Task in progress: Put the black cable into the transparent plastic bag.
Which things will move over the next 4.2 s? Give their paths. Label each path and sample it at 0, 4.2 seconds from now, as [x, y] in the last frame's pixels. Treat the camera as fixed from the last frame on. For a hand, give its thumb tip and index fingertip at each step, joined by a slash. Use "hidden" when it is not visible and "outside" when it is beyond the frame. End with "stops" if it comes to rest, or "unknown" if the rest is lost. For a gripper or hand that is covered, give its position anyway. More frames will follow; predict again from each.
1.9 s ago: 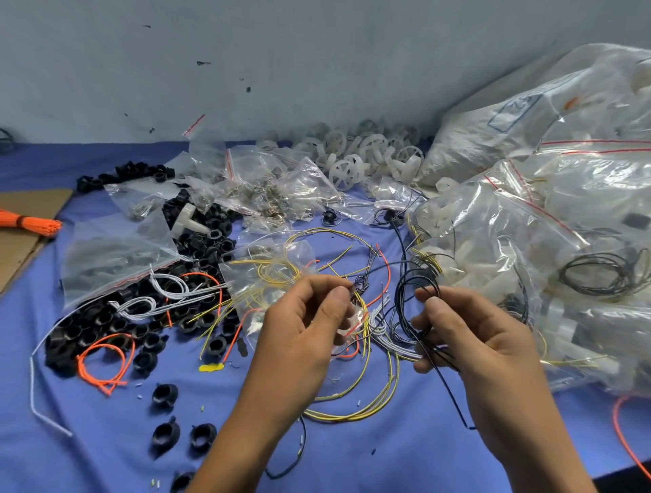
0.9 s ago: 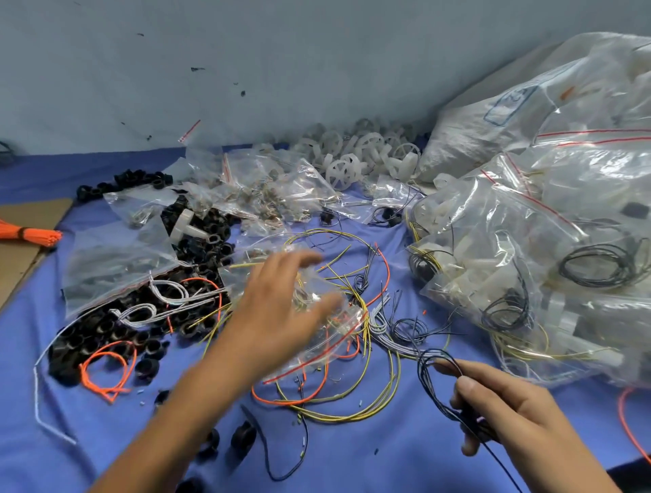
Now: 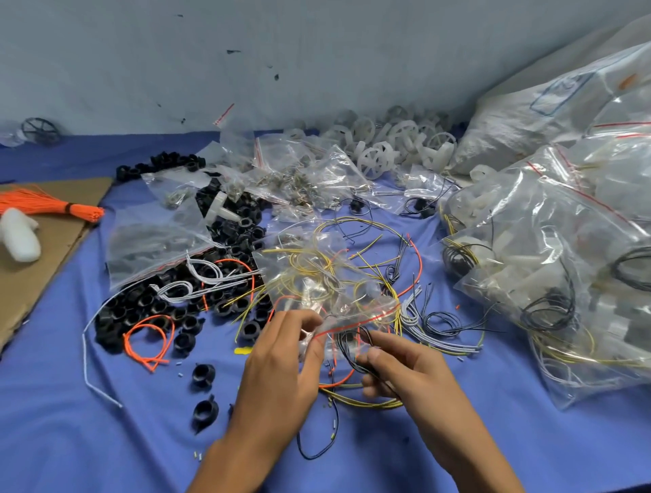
coiled black cable: [358, 351] [343, 331]
clear zip bag with red seal: [325, 290] [336, 327]

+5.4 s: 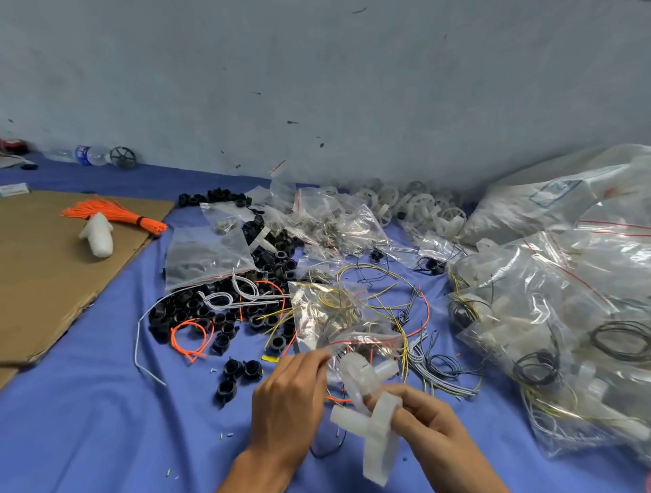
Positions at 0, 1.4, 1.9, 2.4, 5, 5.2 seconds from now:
clear zip bag with red seal: [336, 320] [328, 329] [336, 328] [345, 333] [357, 354] [357, 361]
white plastic wheel parts: [370, 412] [362, 380] [381, 400] [361, 373] [323, 296] [328, 302]
left hand: [329, 375]/[332, 364] [339, 385]/[352, 362] [349, 387]/[357, 363] [351, 382]/[359, 343] [319, 367]/[330, 358] [289, 343]/[301, 336]
right hand: [380, 408]/[363, 400] [362, 383]/[352, 373] [393, 403]/[385, 392] [366, 402]/[356, 395] [372, 392]/[361, 398] [387, 399]/[378, 401]

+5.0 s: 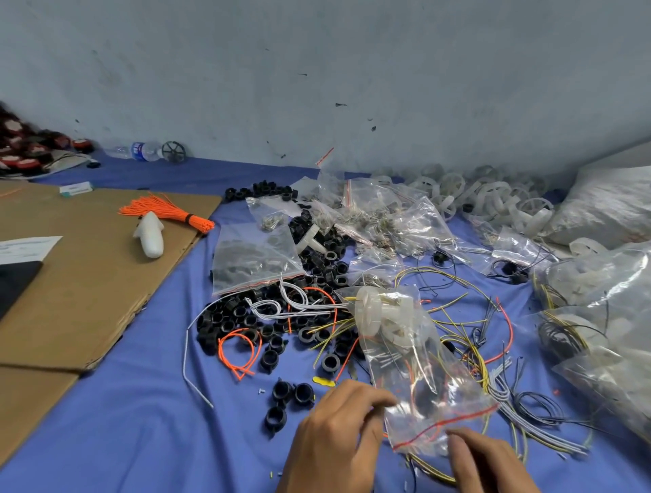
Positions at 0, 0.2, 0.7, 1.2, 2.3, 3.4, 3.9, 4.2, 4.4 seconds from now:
clear zip bag with red seal: [417, 371] [420, 373] hidden hidden [488, 394] [488, 394] [456, 362] [446, 357] [442, 360]
white plastic wheel parts: [387, 317] [388, 318] hidden hidden [476, 361] [476, 361] [443, 345] [434, 336] [430, 336]
small bag of metal hardware: [374, 234] [374, 234] [374, 234] hidden hidden outside [485, 421] [447, 406] [443, 384]
left hand: [386, 413]/[400, 404] [346, 373]/[361, 367] unknown
right hand: [447, 438]/[437, 453] [464, 445]/[456, 452] unknown

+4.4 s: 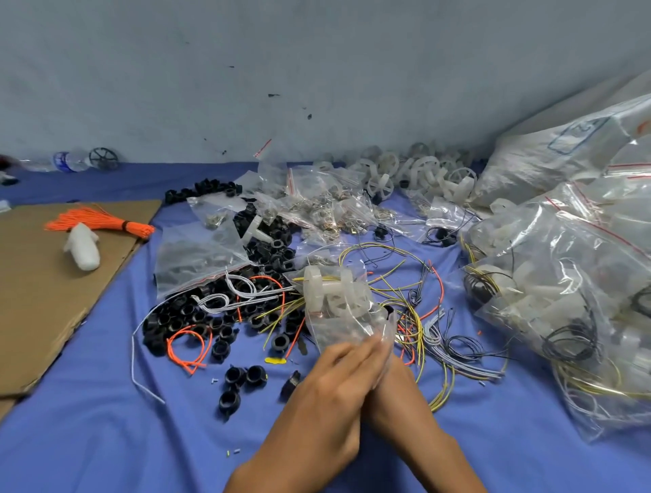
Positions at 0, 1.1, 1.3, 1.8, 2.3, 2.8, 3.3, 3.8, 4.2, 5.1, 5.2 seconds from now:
coiled black cable: hidden hidden hidden hidden hidden hidden [371, 395] [387, 386] [386, 390] hidden hidden
clear zip bag with red seal: [344, 310] [318, 296] [325, 303] [335, 329] [319, 376] [301, 342] [347, 347] [368, 352] [368, 354] [368, 381] [366, 380]
white plastic wheel parts: [334, 292] [312, 285] [317, 289] [332, 319] [318, 391] [302, 357] [348, 389] [368, 390] [369, 391] [366, 404] [367, 400]
left hand: [338, 397]/[382, 339] [298, 346]/[323, 304] [312, 329]/[317, 321] [332, 343]/[335, 346] [291, 303]/[289, 305] [238, 313]/[241, 318] [264, 259]/[261, 243] [297, 268]/[297, 261] [292, 267]/[294, 264] [301, 270]/[299, 272] [300, 268]/[298, 272]
right hand: [351, 365]/[387, 325] [311, 334]/[301, 327] [328, 350]/[315, 334] [318, 347]/[311, 343] [340, 347]/[360, 321] [379, 270]/[344, 255] [405, 226]/[397, 237] [426, 250]/[418, 256] [420, 215]/[426, 241] [303, 262]/[303, 258] [306, 262]/[306, 259]

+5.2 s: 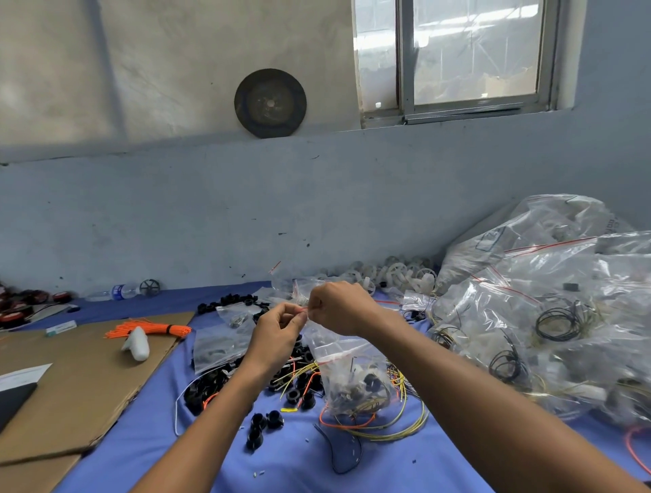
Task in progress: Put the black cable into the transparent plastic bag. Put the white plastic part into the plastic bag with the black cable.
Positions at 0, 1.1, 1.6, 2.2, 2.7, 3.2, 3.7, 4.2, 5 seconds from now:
clear zip bag with red seal: [349, 366] [351, 371] [350, 369] [348, 371] [347, 366] [353, 369] [366, 345] [543, 273] hidden
white plastic wheel parts: [353, 386] [353, 389] [352, 389] [351, 396] [348, 388] [353, 394] [352, 370] [543, 307] hidden
left hand: [306, 310]/[305, 314] [316, 314]/[319, 315] [319, 314]/[319, 316] [329, 317]/[328, 316] [320, 314]/[321, 315] [316, 317]/[312, 319] [352, 301]/[349, 306] [302, 343]/[306, 337] unknown
right hand: [310, 304]/[310, 306] [327, 310]/[329, 313] [331, 314]/[335, 315] [340, 319]/[345, 319] [354, 312]/[357, 311] [377, 312]/[409, 311] [363, 378]/[358, 362] [566, 246]/[554, 241] unknown

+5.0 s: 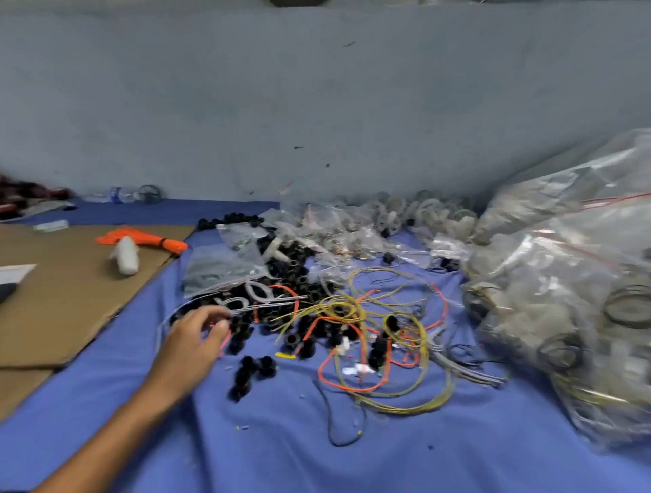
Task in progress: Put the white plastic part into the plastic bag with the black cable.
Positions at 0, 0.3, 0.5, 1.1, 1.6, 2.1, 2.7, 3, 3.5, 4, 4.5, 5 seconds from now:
empty clear zip bag: [222, 269] [222, 269] [227, 276] [248, 304] [276, 341] [332, 348] [234, 326] [232, 328] [230, 329] [232, 330] [228, 332] [270, 320]
bundle of grey wires: [460, 366] [460, 366] [460, 366] [460, 366] [460, 366] [460, 366] [460, 366] [441, 349] [443, 351] [475, 328] [366, 367] [300, 367]

